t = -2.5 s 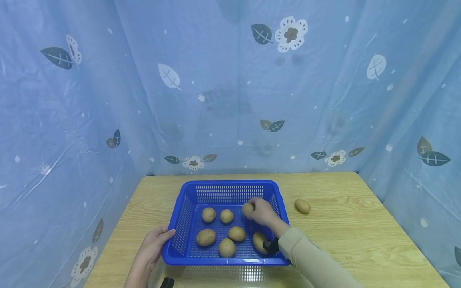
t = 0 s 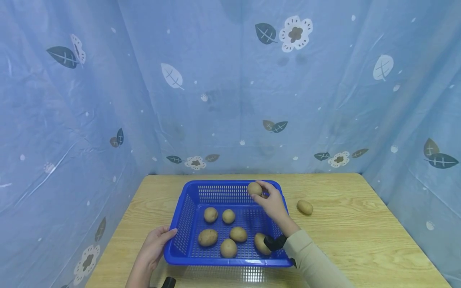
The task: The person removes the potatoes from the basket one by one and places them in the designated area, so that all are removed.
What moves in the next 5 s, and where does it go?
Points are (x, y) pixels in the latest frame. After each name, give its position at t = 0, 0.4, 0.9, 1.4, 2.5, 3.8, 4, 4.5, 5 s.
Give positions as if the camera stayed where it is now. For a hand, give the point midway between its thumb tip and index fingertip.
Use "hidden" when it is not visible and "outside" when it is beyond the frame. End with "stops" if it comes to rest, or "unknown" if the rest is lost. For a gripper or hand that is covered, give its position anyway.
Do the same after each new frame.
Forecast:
small round potato: (254, 190) (257, 187) (262, 185) (270, 184) (299, 182) (315, 195) (317, 197) (321, 201) (323, 204)
right hand: (255, 189) (257, 186) (264, 183) (271, 181) (302, 180) (319, 193) (320, 195) (325, 198) (329, 202)

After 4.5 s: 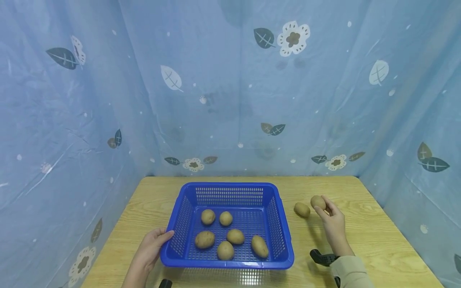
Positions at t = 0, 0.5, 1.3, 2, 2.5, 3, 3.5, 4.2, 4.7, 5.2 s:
right hand: (322, 200) (326, 204) (327, 209) (326, 209) (324, 210) (321, 208) (322, 208) stops

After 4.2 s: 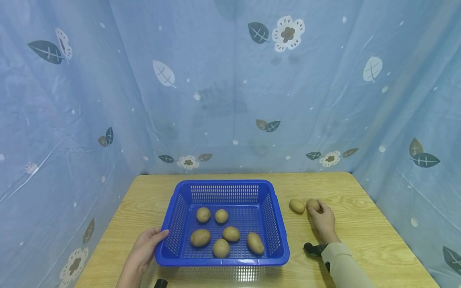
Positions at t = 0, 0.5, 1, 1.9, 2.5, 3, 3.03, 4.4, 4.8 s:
right hand: (317, 205) (318, 206) (320, 205) (326, 203) (322, 193) (312, 185) (312, 185) (287, 179) (278, 181)

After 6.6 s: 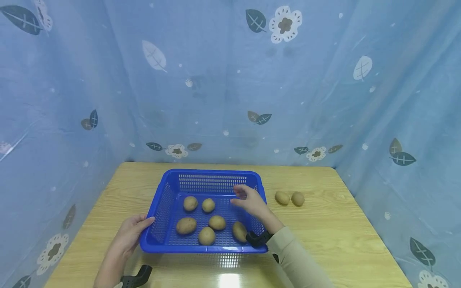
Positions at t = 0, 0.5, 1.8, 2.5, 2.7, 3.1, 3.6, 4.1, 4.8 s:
large oblong potato: (240, 232) (240, 232) (240, 232) (240, 235) (240, 235) (239, 235) (239, 231) (236, 221) (236, 197)
right hand: (233, 195) (234, 210) (239, 232) (240, 236) (239, 237) (238, 238) (239, 232) (236, 223) (235, 197)

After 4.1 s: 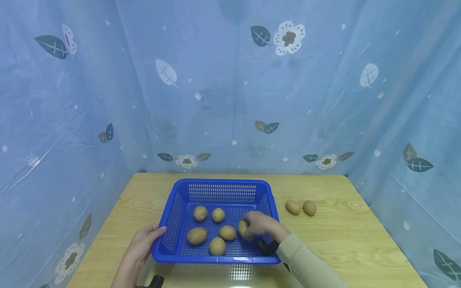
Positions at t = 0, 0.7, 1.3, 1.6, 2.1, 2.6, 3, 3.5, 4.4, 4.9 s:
large oblong potato: (246, 230) (245, 205) (248, 193) (251, 190) (260, 184) (275, 181) (286, 182) (300, 186) (315, 195) (319, 200)
right hand: (246, 232) (244, 205) (247, 191) (251, 188) (261, 182) (276, 179) (288, 179) (302, 182) (317, 191) (323, 196)

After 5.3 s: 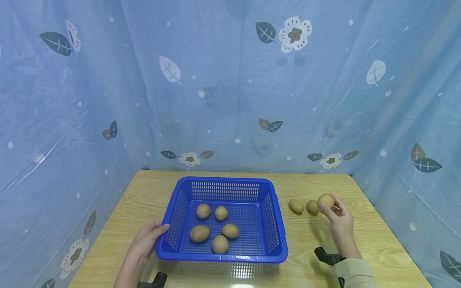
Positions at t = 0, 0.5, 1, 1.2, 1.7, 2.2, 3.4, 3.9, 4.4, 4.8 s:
large oblong potato: (326, 203) (327, 207) (329, 209) (330, 210) (332, 213) (332, 213) (329, 213) (330, 213) stops
right hand: (330, 200) (331, 203) (332, 205) (334, 205) (336, 209) (336, 209) (334, 209) (336, 210) (340, 211) (344, 211)

